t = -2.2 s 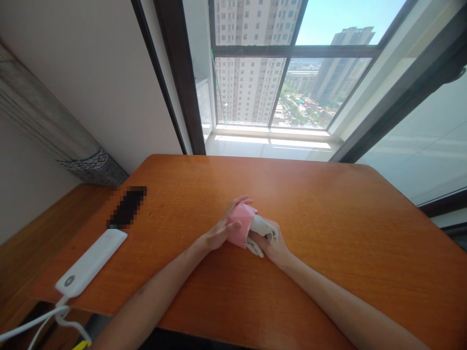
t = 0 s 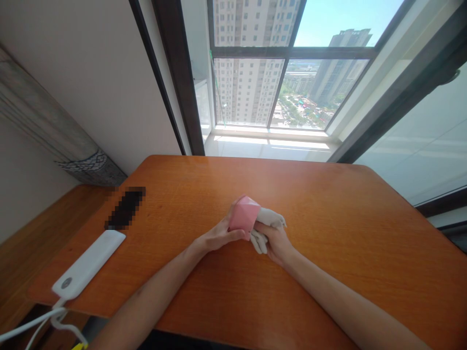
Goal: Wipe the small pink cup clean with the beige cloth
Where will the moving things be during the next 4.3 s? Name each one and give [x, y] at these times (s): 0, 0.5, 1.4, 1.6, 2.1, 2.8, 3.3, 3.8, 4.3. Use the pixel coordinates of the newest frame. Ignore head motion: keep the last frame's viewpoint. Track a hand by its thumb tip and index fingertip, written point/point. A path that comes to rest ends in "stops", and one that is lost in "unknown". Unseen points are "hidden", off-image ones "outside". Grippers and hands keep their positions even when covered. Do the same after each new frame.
beige cloth: [266, 226] [266, 224] [256, 243] [259, 237] [268, 222] [265, 225] [254, 249] [265, 228] [266, 225]
left hand: [245, 234]/[251, 205] [251, 237]/[243, 196] [238, 223]/[248, 203] [232, 218]/[243, 198] [245, 232]/[243, 192] [242, 228]/[244, 200] [234, 218]/[250, 211] [227, 216]/[250, 206] [246, 235]/[245, 198]
right hand: [251, 221]/[252, 223] [250, 222]/[250, 218] [249, 238]/[247, 246] [249, 235]/[252, 244] [254, 217]/[251, 219] [247, 227]/[253, 231] [248, 242]/[249, 249] [249, 227]/[255, 237] [253, 218]/[252, 220]

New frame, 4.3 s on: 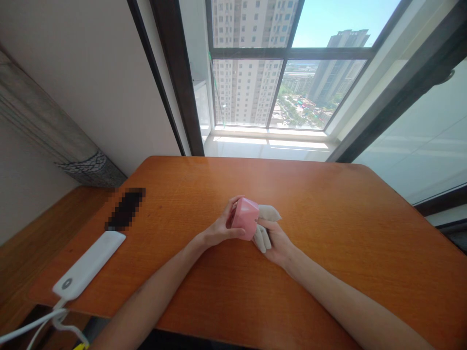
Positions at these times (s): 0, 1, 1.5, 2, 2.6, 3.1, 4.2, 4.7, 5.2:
beige cloth: [265, 225] [252, 251] [261, 230] [263, 225] [264, 223] [252, 248] [268, 216] [265, 220] [262, 231]
left hand: [246, 234]/[244, 197] [235, 219]/[247, 217] [224, 213]/[246, 199] [242, 231]/[241, 194] [243, 230]/[242, 197] [238, 224]/[246, 201] [255, 240]/[245, 196] [252, 240]/[244, 201] [241, 222]/[240, 201]
right hand: [252, 218]/[251, 219] [247, 242]/[249, 249] [246, 228]/[252, 238] [250, 220]/[250, 220] [246, 223]/[250, 226] [246, 238]/[244, 249] [259, 213]/[252, 209] [259, 215]/[251, 211] [249, 231]/[254, 241]

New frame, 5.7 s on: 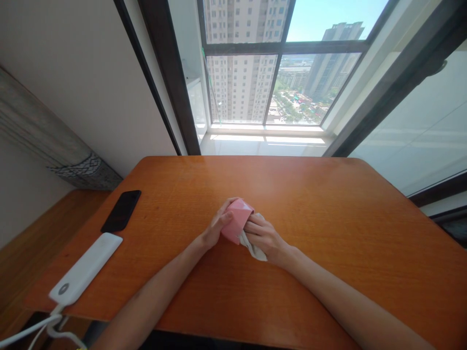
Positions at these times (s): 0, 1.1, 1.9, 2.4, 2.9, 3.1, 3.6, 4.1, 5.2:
beige cloth: [253, 247] [262, 221] [263, 219] [263, 218] [262, 223] [259, 228] [251, 248] [248, 240] [264, 220]
left hand: [233, 214]/[243, 202] [251, 239]/[239, 194] [252, 238]/[239, 194] [251, 236]/[238, 193] [249, 233]/[238, 195] [243, 229]/[238, 195] unknown
right hand: [243, 241]/[239, 246] [251, 220]/[247, 219] [253, 221]/[250, 220] [252, 230]/[250, 226] [247, 229]/[245, 227] [247, 230]/[246, 239] [244, 242]/[239, 245] [240, 237]/[233, 233] [257, 213]/[247, 207]

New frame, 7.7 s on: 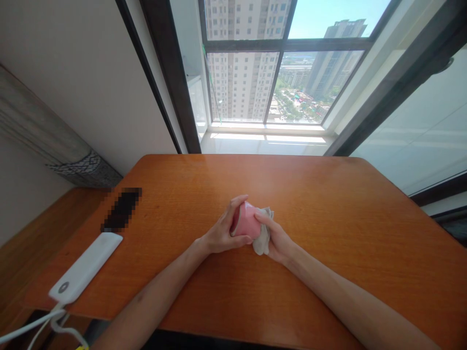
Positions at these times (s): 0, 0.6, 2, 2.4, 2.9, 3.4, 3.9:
beige cloth: [263, 235] [262, 236] [264, 234] [263, 232] [255, 242] [261, 232] [267, 239]
left hand: [253, 244]/[247, 198] [247, 235]/[245, 201] [250, 246]/[248, 197] [248, 232]/[246, 199] [241, 227]/[248, 201] [234, 231]/[246, 195] [249, 246]/[248, 196]
right hand: [254, 213]/[243, 211] [253, 216]/[246, 223] [254, 215]/[247, 214] [250, 218]/[249, 224] [237, 247]/[236, 244] [236, 246]/[240, 235] [259, 208]/[250, 215]

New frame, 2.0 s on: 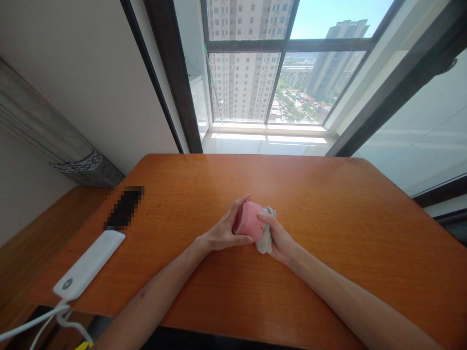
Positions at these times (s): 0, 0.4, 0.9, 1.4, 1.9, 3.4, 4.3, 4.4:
beige cloth: [266, 233] [265, 232] [257, 241] [263, 231] [269, 238] [269, 228] [262, 239] [260, 243]
left hand: [252, 245]/[249, 197] [250, 231]/[248, 199] [243, 226]/[250, 200] [237, 230]/[248, 195] [251, 245]/[249, 195] [241, 242]/[248, 196] [246, 236]/[251, 201] [245, 236]/[251, 202]
right hand: [256, 214]/[248, 214] [252, 217]/[251, 223] [239, 246]/[238, 243] [238, 245]/[241, 234] [261, 207]/[251, 214] [246, 230]/[251, 234] [237, 255]/[241, 241] [237, 250]/[243, 243]

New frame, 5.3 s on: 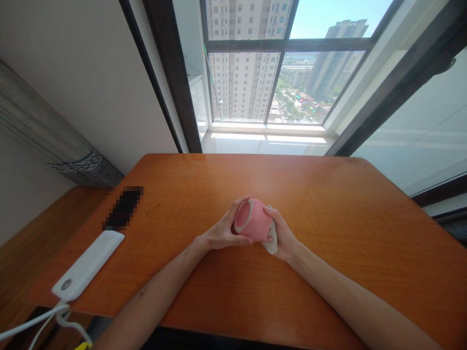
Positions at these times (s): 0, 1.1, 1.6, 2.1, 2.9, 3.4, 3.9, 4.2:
small pink faceted cup: [252, 221] [250, 223] [251, 224] [250, 226] [251, 231] stops
beige cloth: [271, 238] [263, 241] [271, 228] [268, 236] stops
left hand: [252, 247]/[249, 197] [247, 239]/[252, 201] [248, 243]/[251, 198] [251, 258]/[249, 201] [247, 258]/[258, 226] [248, 260]/[256, 222] [254, 257]/[255, 212] [255, 244]/[252, 211]
right hand: [262, 207]/[255, 216] [240, 243]/[247, 243] [247, 230]/[248, 229] [254, 219]/[251, 223] [256, 216]/[252, 223] [255, 218]/[246, 222] [257, 221]/[254, 231] [255, 223]/[252, 231]

